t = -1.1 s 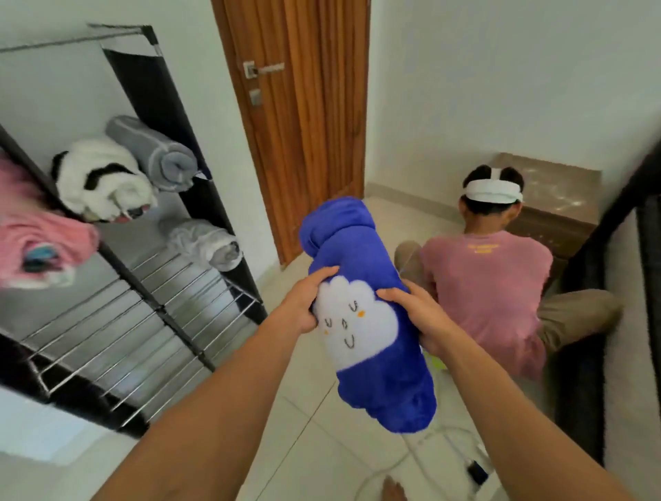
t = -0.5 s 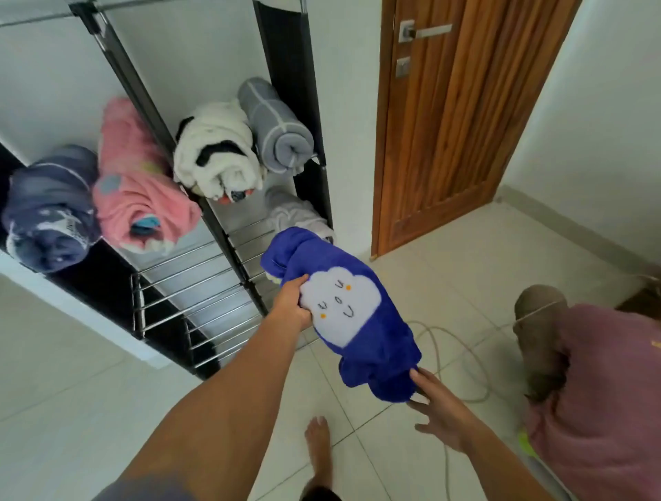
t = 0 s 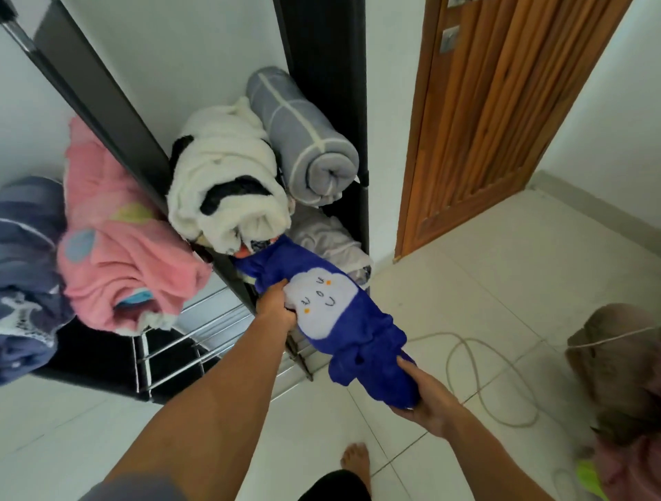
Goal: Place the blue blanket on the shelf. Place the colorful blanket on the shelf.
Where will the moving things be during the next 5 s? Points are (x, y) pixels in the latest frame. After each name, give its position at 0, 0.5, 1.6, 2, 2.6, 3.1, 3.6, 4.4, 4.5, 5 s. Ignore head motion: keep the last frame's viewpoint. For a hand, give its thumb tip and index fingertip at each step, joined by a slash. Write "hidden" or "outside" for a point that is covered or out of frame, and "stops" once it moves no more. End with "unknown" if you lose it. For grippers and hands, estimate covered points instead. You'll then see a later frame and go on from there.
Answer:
rolled blue blanket with cloud face: (330, 315) (296, 309) (283, 294) (297, 295) stops
left hand: (289, 283)/(292, 279) (275, 264)/(270, 269) (341, 341)/(312, 318) (520, 453)/(493, 424) unknown
right hand: (393, 361)/(387, 363) (327, 328)/(325, 339) (378, 394)/(376, 379) outside unknown

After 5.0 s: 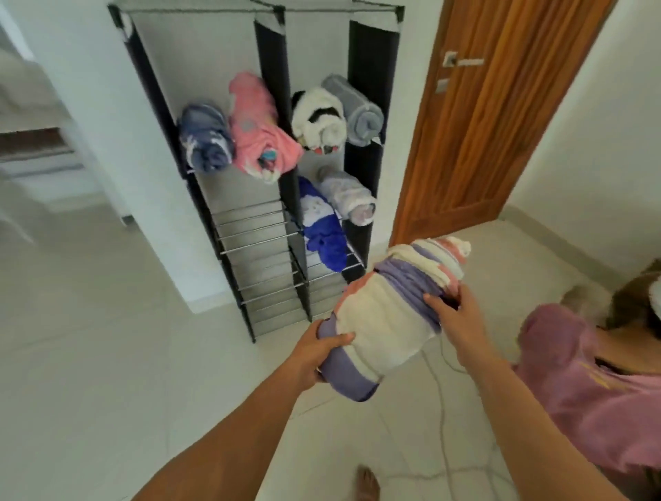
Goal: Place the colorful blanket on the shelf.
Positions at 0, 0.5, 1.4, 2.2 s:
rolled purple, cream and pink striped blanket: (389, 313) (288, 254) (267, 213) (271, 204)
left hand: (358, 334)/(338, 323) (268, 279)/(266, 285) (263, 220)/(256, 222) (270, 228)/(261, 235)
right hand: (424, 297)/(435, 286) (296, 224)/(303, 216) (281, 221)/(286, 221) (292, 224)/(293, 225)

